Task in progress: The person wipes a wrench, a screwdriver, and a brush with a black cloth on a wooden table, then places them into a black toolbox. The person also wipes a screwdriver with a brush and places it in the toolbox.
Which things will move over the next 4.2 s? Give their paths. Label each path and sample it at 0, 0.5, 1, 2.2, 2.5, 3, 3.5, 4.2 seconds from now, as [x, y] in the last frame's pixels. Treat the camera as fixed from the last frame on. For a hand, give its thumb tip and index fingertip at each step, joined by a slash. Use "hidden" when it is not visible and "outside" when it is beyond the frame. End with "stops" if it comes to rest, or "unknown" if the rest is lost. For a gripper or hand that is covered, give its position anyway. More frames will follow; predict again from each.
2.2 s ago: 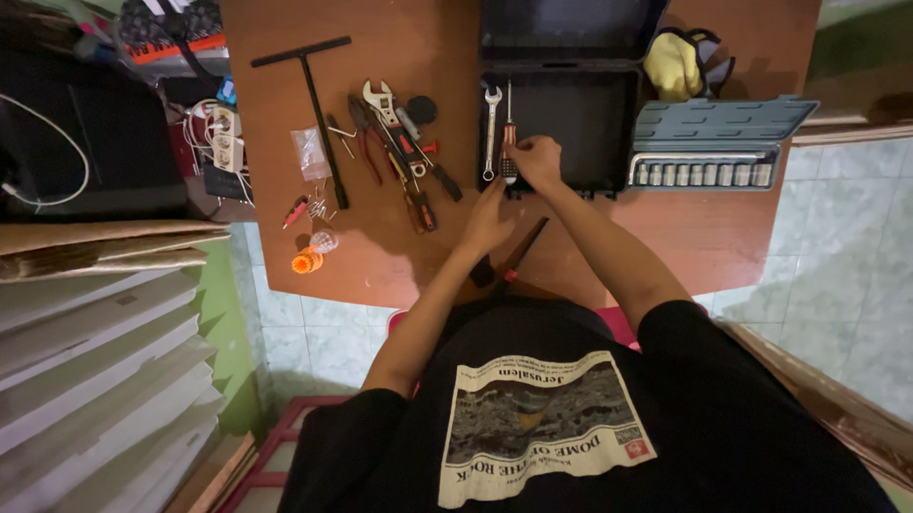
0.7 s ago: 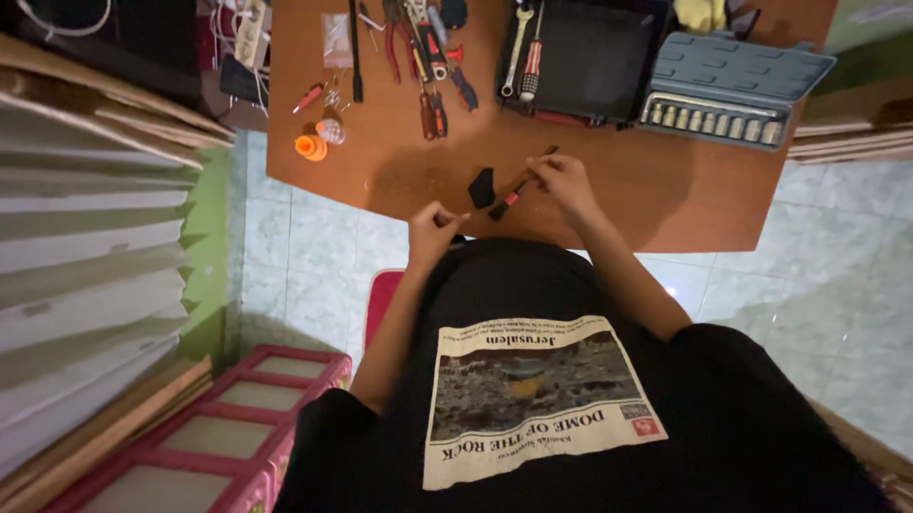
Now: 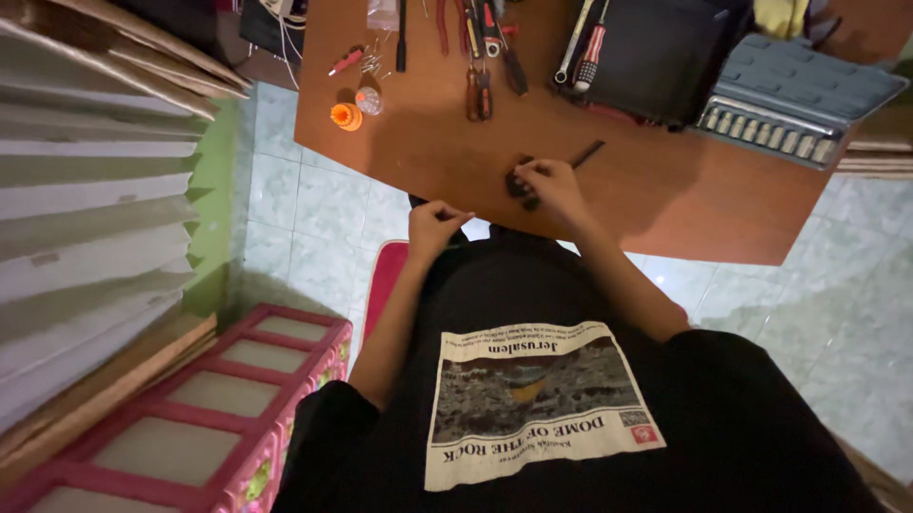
black and orange screwdriver: [508, 54] [508, 54] [516, 66] [517, 111] [523, 133] [514, 157] [504, 169] [500, 158]
left hand: [469, 216]/[459, 219] [467, 156]/[466, 154] [478, 141]/[477, 141] [472, 178]/[470, 176] [503, 183]/[497, 170] [519, 190]/[522, 177] [512, 211]/[510, 195] [504, 207]/[496, 180]
right hand: [522, 170]/[518, 175] [511, 120]/[515, 116] [519, 95]/[529, 81] [517, 140]/[527, 134] [518, 175]/[521, 167] [536, 207]/[532, 196] [565, 168]/[578, 185] [594, 169]/[594, 159]

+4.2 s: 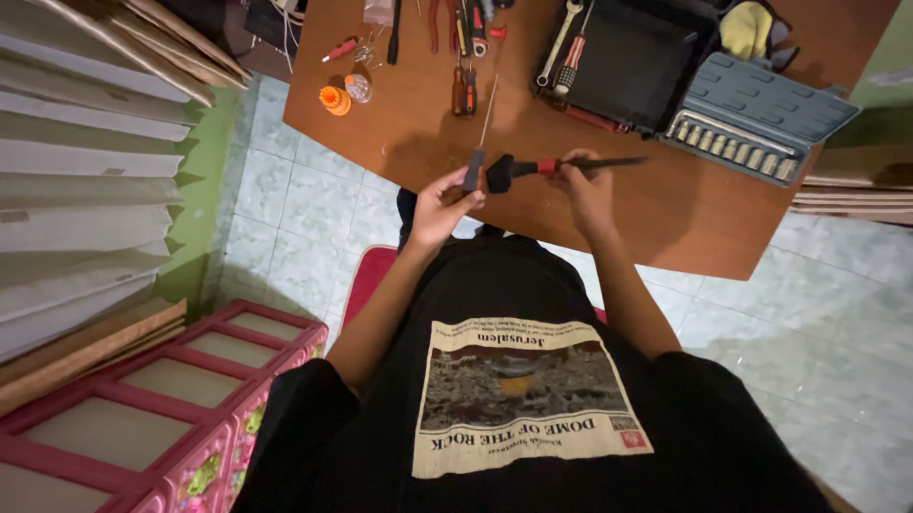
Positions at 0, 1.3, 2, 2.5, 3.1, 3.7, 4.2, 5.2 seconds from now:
black and orange screwdriver: [479, 151] [518, 159] [525, 159] [536, 165] [536, 161] [532, 164] [525, 163] [510, 169]
black brush with red band: [568, 165] [570, 228] [586, 247] [592, 248] [570, 256] [591, 247] [614, 246] [569, 182]
left hand: [476, 194]/[472, 167] [494, 195]/[479, 145] [497, 197]/[483, 155] [504, 203]/[497, 181] [490, 179]/[499, 174] [483, 180]/[499, 193] [478, 179]/[498, 188] [467, 187]/[485, 190]
right hand: [566, 167]/[567, 158] [529, 205]/[539, 190] [533, 213]/[548, 198] [546, 209]/[557, 200] [526, 225]/[535, 213] [537, 213]/[552, 201] [557, 199]/[571, 190] [551, 204]/[566, 198]

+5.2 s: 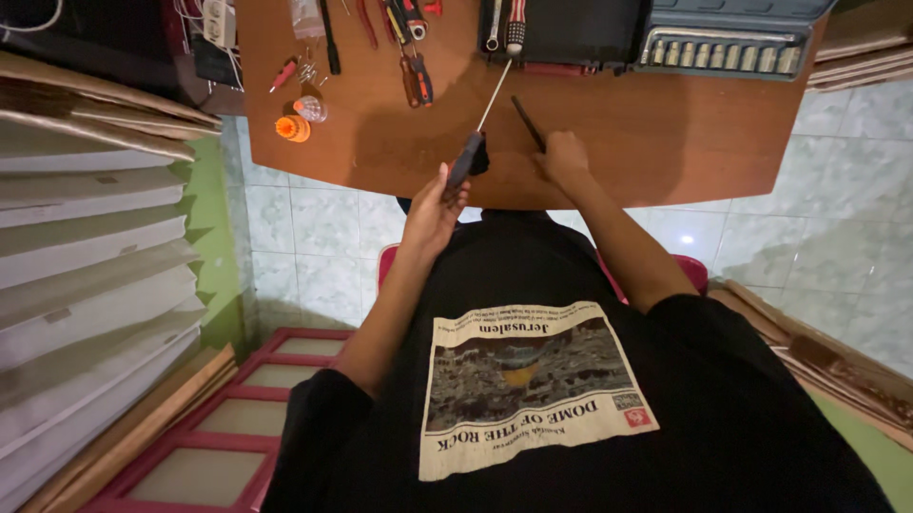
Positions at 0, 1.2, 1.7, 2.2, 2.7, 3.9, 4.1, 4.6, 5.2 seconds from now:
black and orange screwdriver: [476, 137] [461, 139] [465, 137] [462, 142] [498, 152] [511, 174] [509, 179] [503, 197] [511, 195]
black brush with red band: [535, 133] [520, 120] [570, 168] stops
small black cloth: [481, 160] [481, 160] [487, 144] [523, 151] [555, 160] [592, 181] [592, 191] [564, 224] [580, 220]
left hand: [439, 169]/[459, 166] [428, 172]/[447, 172] [430, 168]/[449, 166] [425, 167]/[443, 165] [455, 171]/[470, 166] [472, 195]/[486, 185] [471, 201]/[482, 188] stops
right hand: [534, 158]/[548, 147] [525, 143]/[545, 125] [497, 139]/[510, 131] [519, 144]/[528, 142] [544, 163]/[556, 159] [563, 187]/[572, 160] [562, 192]/[572, 162] [540, 205]/[537, 181] [547, 201]/[542, 182]

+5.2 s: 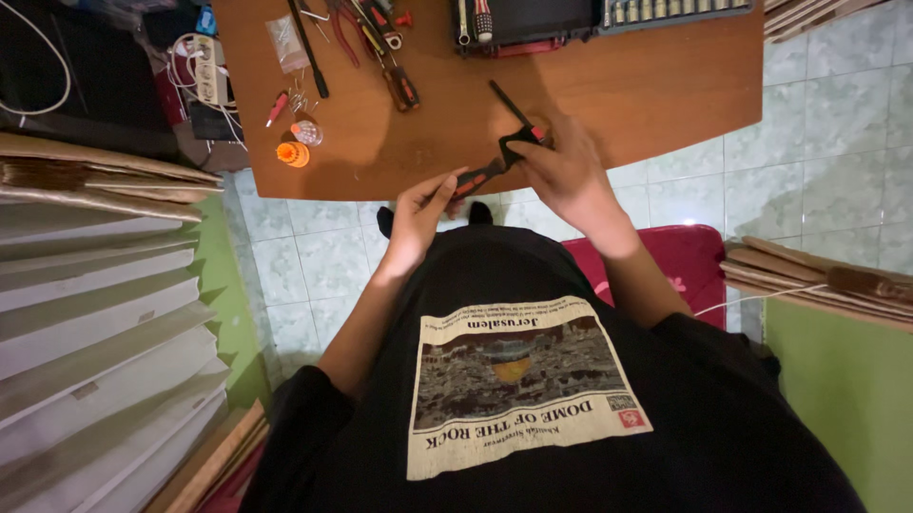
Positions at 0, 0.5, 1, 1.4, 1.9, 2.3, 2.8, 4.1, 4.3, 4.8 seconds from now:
black and orange screwdriver: [494, 168] [498, 172] [488, 170] [492, 166] [477, 151] [479, 149] [468, 137] [497, 136] [486, 141] [480, 144]
small black cloth: [518, 144] [513, 163] [526, 148] [523, 146] [542, 131] [516, 136] [549, 131] [515, 111] [506, 115] [515, 123]
left hand: [450, 181]/[466, 170] [452, 183]/[466, 171] [442, 176]/[456, 165] [448, 175]/[459, 162] [435, 163]/[440, 145] [442, 165]/[443, 145] [426, 156]/[422, 130] [489, 166]/[489, 148] [485, 161]/[497, 166] [475, 163]/[484, 179]
right hand: [524, 164]/[513, 143] [518, 176]/[514, 154] [543, 158]/[538, 145] [542, 162]/[532, 147] [545, 144]/[546, 129] [527, 153]/[522, 136] [558, 137]/[558, 123] [509, 127]/[511, 103] [507, 126]/[505, 116] [530, 143]/[526, 128]

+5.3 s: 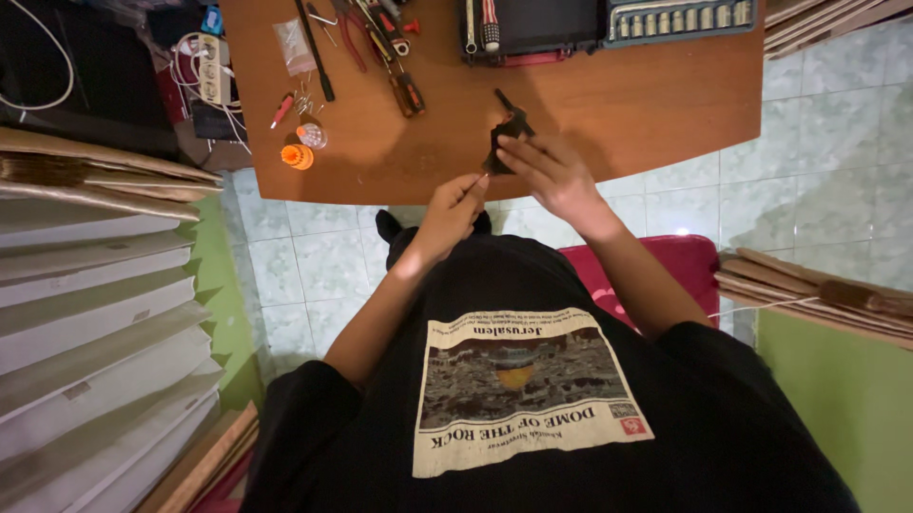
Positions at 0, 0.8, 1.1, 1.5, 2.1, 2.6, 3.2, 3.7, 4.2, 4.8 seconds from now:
small black cloth: [506, 141] [502, 147] [514, 140] [554, 119] [510, 146] [526, 137] [511, 143] [501, 165] [543, 145] [534, 131]
left hand: [483, 180]/[482, 202] [477, 185]/[480, 181] [476, 187]/[477, 178] [469, 184]/[466, 179] [472, 184]/[469, 174] [479, 183]/[475, 174] [473, 185]/[471, 174] [475, 182]/[472, 176] [472, 182]/[472, 184] [473, 183]/[476, 189]
right hand: [528, 170]/[504, 148] [507, 194]/[490, 168] [520, 177]/[502, 157] [555, 128]/[563, 114] [512, 169]/[510, 143] [520, 170]/[511, 142] [508, 180]/[500, 158] [504, 187]/[493, 162] [537, 152]/[531, 130] [524, 156]/[514, 132]

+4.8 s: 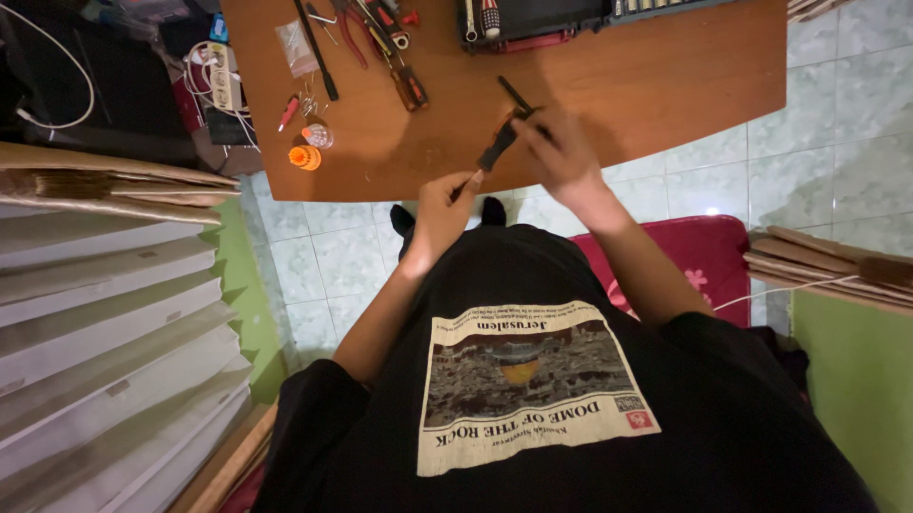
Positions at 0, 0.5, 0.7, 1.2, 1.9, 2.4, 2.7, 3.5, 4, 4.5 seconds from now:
black and orange screwdriver: [486, 161] [488, 161] [488, 160] [464, 161] [465, 154] [472, 152] [481, 162] [503, 149] [535, 105] [548, 88]
small black cloth: [531, 123] [506, 139] [519, 124] [525, 124] [514, 111] [508, 100] stops
left hand: [479, 177]/[483, 183] [480, 175]/[485, 192] [479, 177]/[489, 189] [458, 178]/[469, 187] [460, 170]/[471, 178] [464, 169]/[468, 174] [472, 180]/[474, 186] [445, 164]/[449, 170] [483, 163]/[487, 148] [519, 169]/[520, 122]
right hand: [530, 147]/[518, 123] [512, 180]/[493, 162] [534, 149]/[518, 127] [522, 127]/[518, 120] [510, 126]/[514, 107] [517, 148]/[496, 126] [506, 155]/[485, 137] [522, 152]/[522, 131] [529, 137]/[536, 119] [543, 120]/[542, 107]

